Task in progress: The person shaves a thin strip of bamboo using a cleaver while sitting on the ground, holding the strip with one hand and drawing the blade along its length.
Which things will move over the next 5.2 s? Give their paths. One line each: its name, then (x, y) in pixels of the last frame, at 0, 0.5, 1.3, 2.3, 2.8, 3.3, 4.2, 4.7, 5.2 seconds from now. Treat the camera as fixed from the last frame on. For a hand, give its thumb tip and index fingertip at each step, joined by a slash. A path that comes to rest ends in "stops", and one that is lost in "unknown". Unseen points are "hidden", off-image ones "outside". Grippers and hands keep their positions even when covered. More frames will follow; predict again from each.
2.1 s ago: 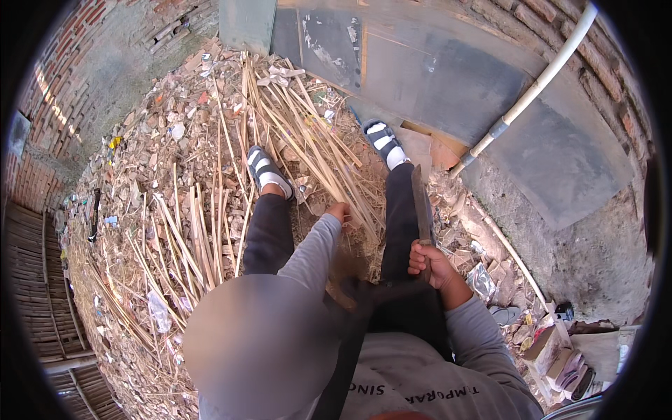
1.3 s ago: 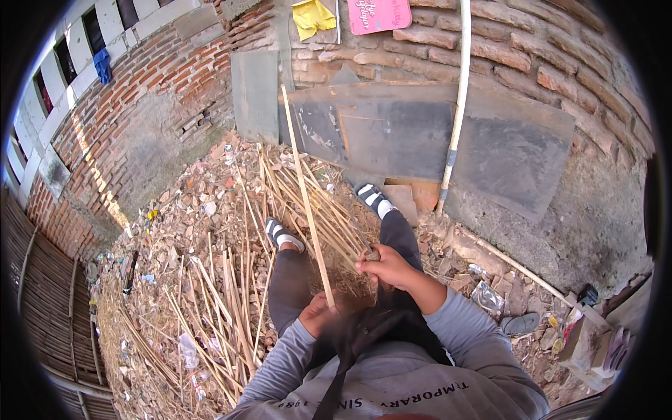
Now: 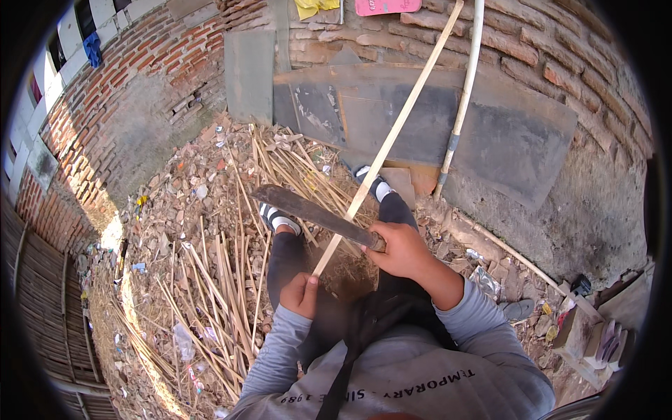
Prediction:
long thin bamboo strip: (390, 141) (398, 165) (407, 186) (397, 202) (401, 206) (396, 203) (409, 208) (417, 210) (426, 219)
long dark metal cleaver: (320, 217) (336, 249) (334, 266) (378, 208) (365, 232) (394, 198) (392, 212) (394, 220) (401, 219)
left hand: (316, 278)/(316, 285) (310, 296)/(305, 306) (314, 301)/(310, 308) (314, 308)/(307, 317) (315, 306)/(308, 313) (307, 312)/(301, 320) (316, 310)/(307, 319) (321, 312)/(312, 321) (331, 312)/(322, 317)
right hand: (367, 249)/(373, 238) (397, 253)/(398, 239) (390, 268)/(395, 259) (403, 250)/(411, 244) (399, 260)/(407, 253) (415, 242)/(422, 236) (414, 254)/(420, 244) (418, 260)/(424, 253) (424, 260)/(430, 252)

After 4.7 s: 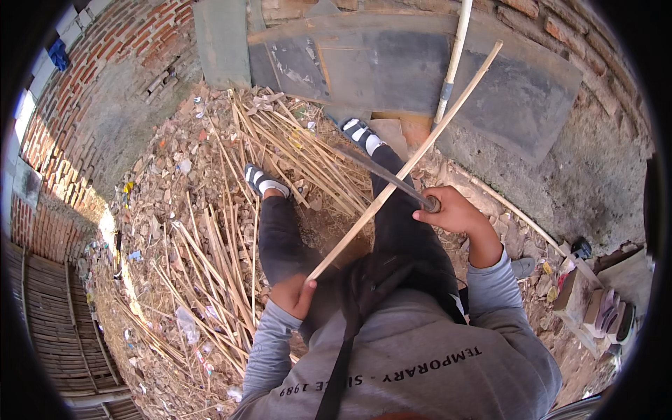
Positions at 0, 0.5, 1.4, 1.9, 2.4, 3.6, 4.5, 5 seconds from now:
long thin bamboo strip: (411, 164) (422, 173) (432, 162) (426, 161) (429, 157) (418, 166) (442, 176) (439, 183)
long dark metal cleaver: (386, 175) (393, 174) (381, 196) (386, 188) (383, 192) (426, 149) (396, 198) (392, 202)
left hand: (316, 282)/(307, 291) (327, 281)/(317, 287) (330, 280)/(320, 287) (326, 280)/(317, 285) (326, 280)/(318, 285) (317, 282)/(308, 287) (337, 277)/(328, 279) (334, 281)/(324, 283)
right hand: (416, 219)/(422, 210) (422, 218)/(427, 209) (421, 227)/(428, 216) (423, 221)/(431, 211) (424, 221)/(431, 212) (439, 200)/(446, 194) (433, 223)/(441, 215) (430, 226)/(438, 219)

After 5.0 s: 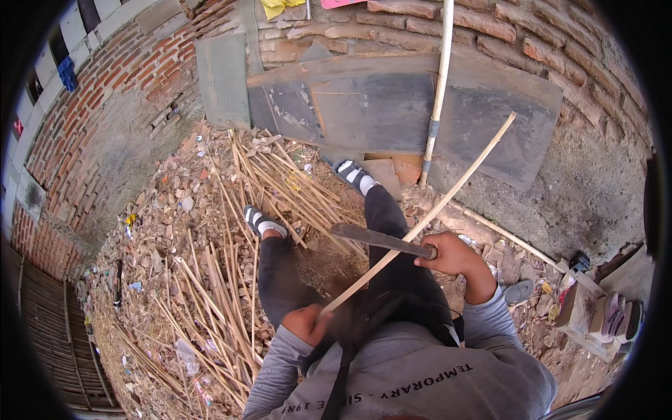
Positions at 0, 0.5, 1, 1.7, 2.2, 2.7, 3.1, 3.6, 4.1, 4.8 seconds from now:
long thin bamboo strip: (426, 219) (433, 213) (426, 216) (429, 221) (425, 223) (416, 220) (409, 221) (416, 220) (419, 217) (414, 214)
long dark metal cleaver: (382, 240) (370, 256) (369, 253) (373, 253) (383, 238) (395, 219) (401, 209) (386, 227) (376, 243) (380, 236)
left hand: (329, 316)/(319, 318) (333, 315)/(321, 320) (332, 315)/(321, 320) (336, 316)/(326, 318) (333, 320)/(323, 323) (327, 323)/(317, 326) (319, 322)/(308, 326) (325, 319)/(315, 323) stops

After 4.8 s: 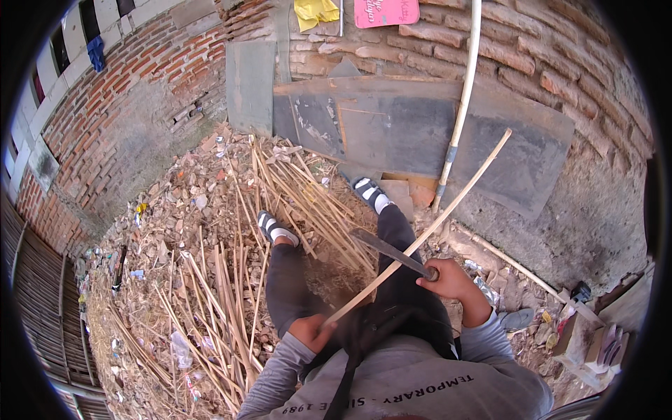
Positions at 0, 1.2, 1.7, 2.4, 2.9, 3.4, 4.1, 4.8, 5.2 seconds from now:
long thin bamboo strip: (427, 233) (428, 237) (428, 238) (410, 235) (392, 225) (369, 220) (323, 158) (314, 153) (343, 172)
long dark metal cleaver: (393, 252) (393, 256) (394, 245) (435, 211) (441, 205) (445, 240) (451, 277) (438, 266) (392, 272)
left hand: (335, 326)/(325, 328) (333, 328)/(323, 331) (327, 329)/(317, 332) (304, 337)/(294, 342) (295, 338)/(285, 345) (303, 339)/(298, 340) (286, 312)/(291, 312) (293, 292)/(305, 295) (301, 300)/(310, 298)
right hand: (419, 283)/(426, 274) (422, 285)/(430, 277) (426, 273)/(433, 267) (446, 252)/(454, 248) (449, 248)/(457, 245) (452, 282)/(461, 281) (457, 312)/(463, 308) (457, 318)/(462, 313) (432, 309)/(438, 297)

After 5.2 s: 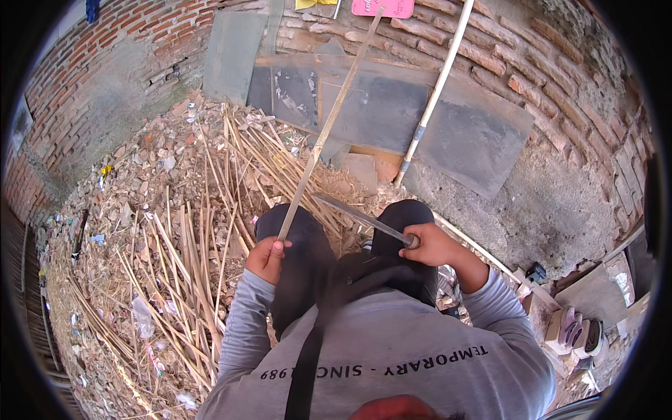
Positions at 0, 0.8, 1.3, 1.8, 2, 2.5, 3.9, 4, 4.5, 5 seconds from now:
long thin bamboo strip: (329, 124) (311, 189) (315, 186) (332, 196) (319, 193) (319, 188) (311, 191) (311, 197) stops
long dark metal cleaver: (365, 218) (320, 171) (304, 176) (306, 210) (305, 208) (302, 198) (310, 186) (317, 186) (315, 172) (303, 202)
left hand: (279, 243)/(286, 243) (260, 279)/(256, 282) (262, 273)/(258, 274) (264, 269)/(258, 269) (261, 269)/(255, 282) (266, 269)/(259, 285) (267, 273)/(258, 289) (267, 276)/(258, 291) (254, 289)/(250, 299) (265, 272)/(254, 285)
right hand: (403, 254)/(407, 244) (360, 196)/(360, 186) (349, 192)/(350, 183) (349, 215)/(345, 205) (351, 213)/(345, 206) (345, 210)/(343, 204) (354, 200)/(352, 190) (357, 199)/(354, 191) (352, 194)/(351, 186) (345, 210)/(344, 202)

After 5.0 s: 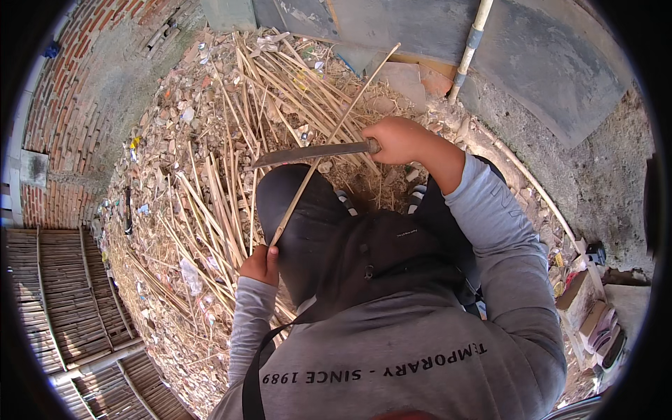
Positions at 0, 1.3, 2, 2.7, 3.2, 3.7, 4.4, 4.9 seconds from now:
long thin bamboo strip: (327, 145) (325, 137) (323, 129) (322, 146) (322, 137) (321, 131) stops
long dark metal cleaver: (315, 151) (319, 126) (312, 147) (330, 112) (325, 114) (328, 104) (330, 103) (332, 100)
right hand: (373, 157)/(373, 143) (372, 148)/(375, 133) (371, 158)/(370, 144) (379, 140)/(382, 127) (376, 146)/(375, 127) (375, 139)/(376, 122) (381, 130)/(382, 120) (380, 132)/(381, 120)

